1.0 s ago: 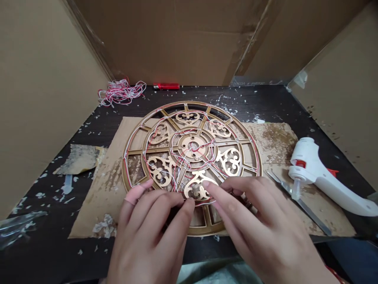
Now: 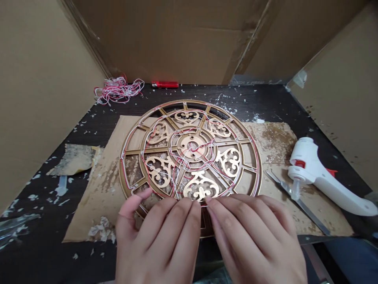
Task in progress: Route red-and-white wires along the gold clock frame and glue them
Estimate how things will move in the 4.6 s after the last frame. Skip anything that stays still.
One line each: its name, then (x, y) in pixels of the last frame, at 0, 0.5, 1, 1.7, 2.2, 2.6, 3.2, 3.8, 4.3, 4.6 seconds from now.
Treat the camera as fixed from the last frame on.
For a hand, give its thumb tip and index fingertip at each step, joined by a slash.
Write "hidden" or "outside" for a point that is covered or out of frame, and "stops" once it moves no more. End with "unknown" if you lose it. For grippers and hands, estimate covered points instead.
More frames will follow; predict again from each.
red-and-white wire strand: (203, 204) (206, 204) (211, 203) (208, 204) (205, 204) (204, 204) (211, 204) (206, 203) (208, 202) (204, 204)
left hand: (216, 237)/(210, 212) (188, 224)/(202, 208) (190, 223)/(206, 207) (181, 215)/(190, 202) (185, 215)/(198, 204) (186, 223)/(197, 208) (196, 223)/(206, 206) (183, 219)/(206, 207) (190, 224)/(210, 209) (181, 225)/(203, 211)
right hand: (216, 215)/(208, 203) (240, 234)/(218, 226) (243, 227)/(225, 227) (242, 201)/(229, 191) (225, 211)/(213, 201) (218, 215)/(208, 202) (230, 213)/(215, 193) (242, 222)/(218, 206) (243, 218)/(216, 215) (230, 225)/(209, 217)

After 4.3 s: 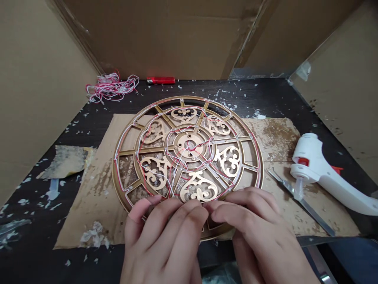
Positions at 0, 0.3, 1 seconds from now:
left hand: (186, 229)/(208, 212) (178, 229)/(201, 215) (183, 225)/(195, 212)
right hand: (242, 221)/(214, 219) (229, 229)/(207, 221) (227, 229)/(208, 230)

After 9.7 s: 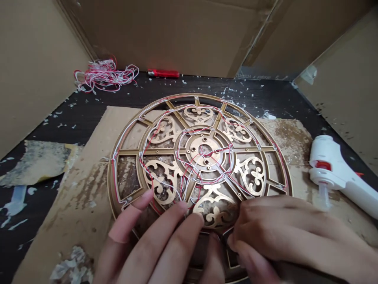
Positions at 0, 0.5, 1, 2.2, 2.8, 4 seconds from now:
metal tweezers: hidden (311, 281) hidden (313, 248) (324, 273) (310, 210)
red-and-white wire strand: (216, 231) (219, 231) (218, 235) (227, 236) (221, 233) (218, 238)
left hand: (194, 258)/(200, 257) (206, 261)/(216, 243) unknown
right hand: (226, 242)/(233, 259) (238, 230)/(230, 259) outside/(231, 274) (240, 230)/(250, 264) (236, 235)/(249, 273) (249, 209)/(252, 254)

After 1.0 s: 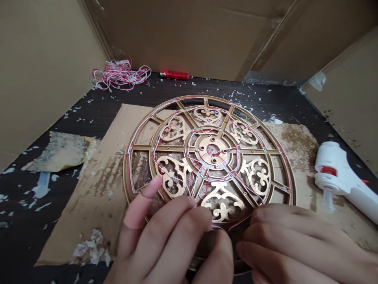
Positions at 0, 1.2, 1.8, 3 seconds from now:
metal tweezers: hidden (316, 241) (325, 263) (315, 206)
red-and-white wire strand: (224, 228) (233, 230) (227, 226) (224, 232)
right hand: (246, 276)/(236, 264) (248, 222)/(255, 255) (243, 227)/(254, 262) (257, 203)/(258, 245)

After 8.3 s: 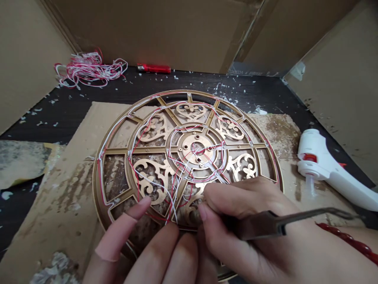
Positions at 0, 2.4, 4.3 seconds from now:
metal tweezers: (272, 225) (351, 249) (310, 261)
red-and-white wire strand: (189, 229) (215, 233) (218, 229)
right hand: (192, 225)/(205, 230) (286, 223)/(273, 220) (272, 269)/(266, 244)

